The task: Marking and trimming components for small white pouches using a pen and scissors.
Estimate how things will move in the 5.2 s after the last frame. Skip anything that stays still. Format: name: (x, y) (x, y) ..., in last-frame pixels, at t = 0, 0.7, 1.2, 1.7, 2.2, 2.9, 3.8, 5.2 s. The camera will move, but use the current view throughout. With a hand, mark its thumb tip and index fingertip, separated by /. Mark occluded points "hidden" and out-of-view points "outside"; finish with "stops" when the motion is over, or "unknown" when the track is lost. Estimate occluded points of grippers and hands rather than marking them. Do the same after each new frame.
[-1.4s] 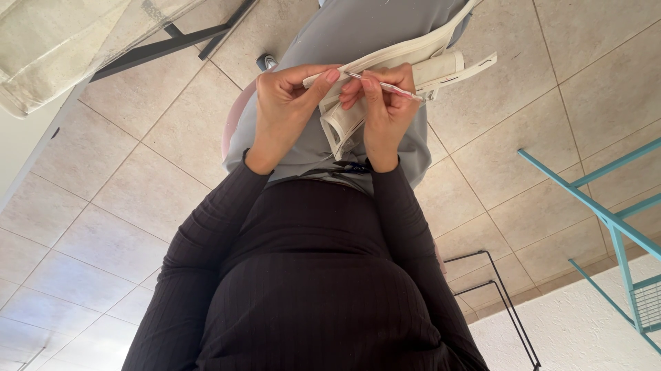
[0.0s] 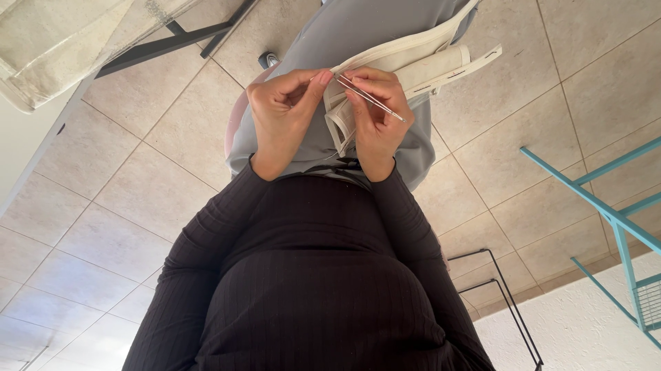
white fabric pouch: (403, 68) (404, 66) (407, 67) (406, 62) (407, 64) (411, 67) (415, 99) (402, 90)
pink and white tweezers: (371, 98) (386, 90) (378, 93) (391, 80) (392, 83) (414, 84) (468, 101) (497, 124)
left hand: (327, 74)/(329, 72) (326, 73)/(328, 72) (328, 74)/(329, 73) (343, 70)/(348, 60) (340, 68)/(346, 63) (352, 85)/(352, 70) (366, 151)/(353, 162) (346, 75)/(344, 62)
right hand: (348, 90)/(358, 82) (368, 82)/(376, 77) (358, 83)/(367, 78) (372, 77)/(381, 69) (372, 75)/(379, 71) (399, 82)/(405, 77) (450, 86)/(440, 100) (510, 121)/(489, 109)

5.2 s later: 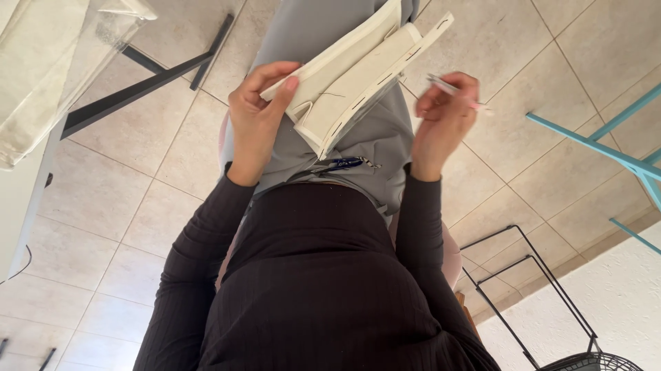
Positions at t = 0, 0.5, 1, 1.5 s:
white fabric pouch: (351, 80) (349, 67) stops
pink and white tweezers: (459, 95) (338, 89) (334, 93) (353, 84)
left hand: (292, 78)/(289, 65) (277, 82)/(288, 83) stops
right hand: (470, 90)/(448, 81) (310, 89)/(313, 76) (309, 89)/(314, 82) (333, 79)/(340, 74)

